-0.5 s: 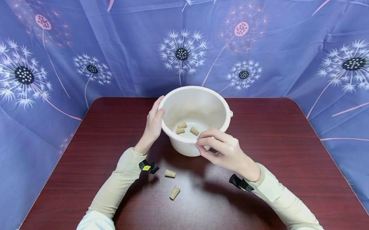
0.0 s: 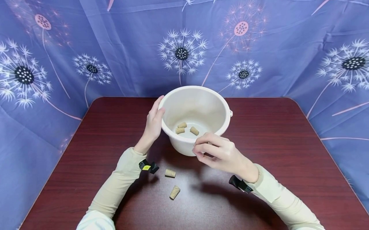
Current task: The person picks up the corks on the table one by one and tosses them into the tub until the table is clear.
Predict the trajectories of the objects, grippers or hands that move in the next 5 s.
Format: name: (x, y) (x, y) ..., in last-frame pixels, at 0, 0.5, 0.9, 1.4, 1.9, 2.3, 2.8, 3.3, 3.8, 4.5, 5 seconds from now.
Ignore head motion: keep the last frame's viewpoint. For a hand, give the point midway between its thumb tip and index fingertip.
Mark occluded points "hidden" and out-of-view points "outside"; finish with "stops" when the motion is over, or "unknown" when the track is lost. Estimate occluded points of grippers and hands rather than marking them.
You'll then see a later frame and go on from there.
right hand: (198, 153) (194, 158) (191, 165) (188, 172) (188, 178) (187, 180) (184, 185) (180, 191) (178, 196) (176, 196) (175, 195)

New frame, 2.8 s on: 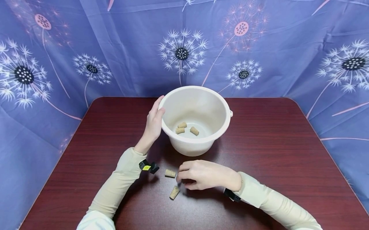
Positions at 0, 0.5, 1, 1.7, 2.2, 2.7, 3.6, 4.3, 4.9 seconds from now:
tan cork: (175, 192) (175, 192) (175, 192) (173, 193) (172, 193) (170, 192) (171, 189) (169, 185) (169, 181)
right hand: (184, 185) (180, 191) (178, 196) (176, 197) (175, 195) (173, 194) (174, 192) (173, 187) (172, 184)

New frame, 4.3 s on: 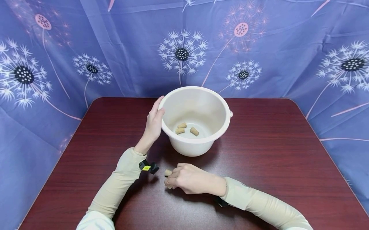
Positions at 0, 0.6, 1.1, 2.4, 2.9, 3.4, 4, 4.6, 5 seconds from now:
tan cork: (170, 185) (169, 181) (171, 175) (176, 172) (177, 171) (181, 167) (183, 163) (185, 158) (186, 160)
right hand: (173, 187) (172, 184) (175, 173) (176, 173) (178, 172) (181, 168) (184, 163) (185, 159) (186, 160)

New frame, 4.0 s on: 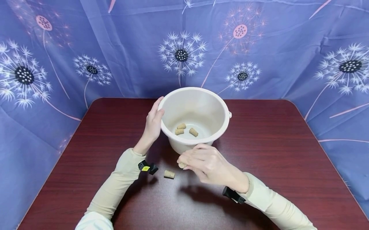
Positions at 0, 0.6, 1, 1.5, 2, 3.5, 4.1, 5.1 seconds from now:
tan cork: (182, 164) (185, 159) (185, 160) (187, 155) (190, 149) (195, 133) (197, 129) hidden
right hand: (183, 164) (184, 160) (185, 160) (187, 156) (192, 148) (196, 134) (200, 128) (200, 126)

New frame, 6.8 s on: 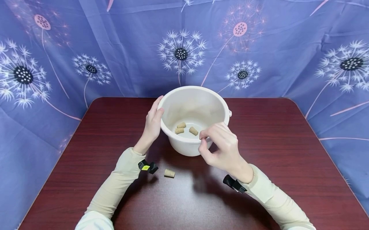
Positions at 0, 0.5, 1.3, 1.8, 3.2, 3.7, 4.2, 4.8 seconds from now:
right hand: (205, 139) (204, 147) (194, 160) (190, 163) (179, 172) (176, 174) (174, 175) (172, 176)

